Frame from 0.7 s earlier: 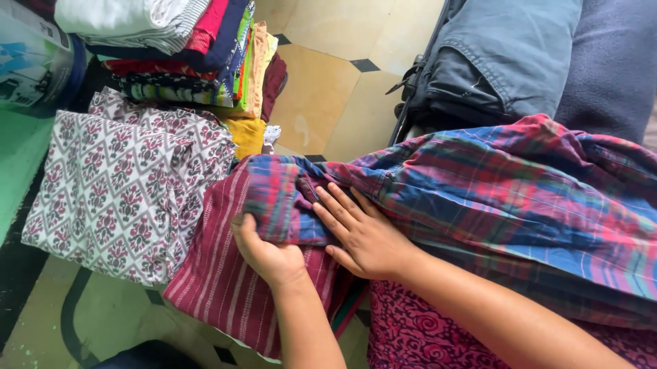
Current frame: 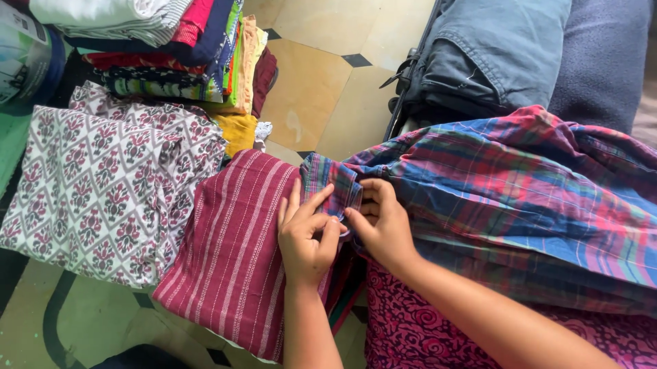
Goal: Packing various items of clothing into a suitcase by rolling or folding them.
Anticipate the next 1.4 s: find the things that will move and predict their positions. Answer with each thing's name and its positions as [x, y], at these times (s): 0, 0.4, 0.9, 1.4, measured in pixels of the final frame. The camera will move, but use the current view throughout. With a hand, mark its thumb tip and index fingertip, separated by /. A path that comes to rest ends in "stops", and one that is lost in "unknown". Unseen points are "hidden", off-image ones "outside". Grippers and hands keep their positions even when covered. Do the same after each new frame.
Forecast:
blue and red plaid shirt: [498, 205] [500, 206] [515, 207] [534, 210]
left hand: [330, 216]/[336, 221] [326, 213]/[296, 181] [363, 226]/[351, 210] [387, 249]/[361, 231]
right hand: [348, 208]/[354, 186] [350, 212]/[343, 195] [379, 206]/[369, 188] [415, 199]/[407, 182]

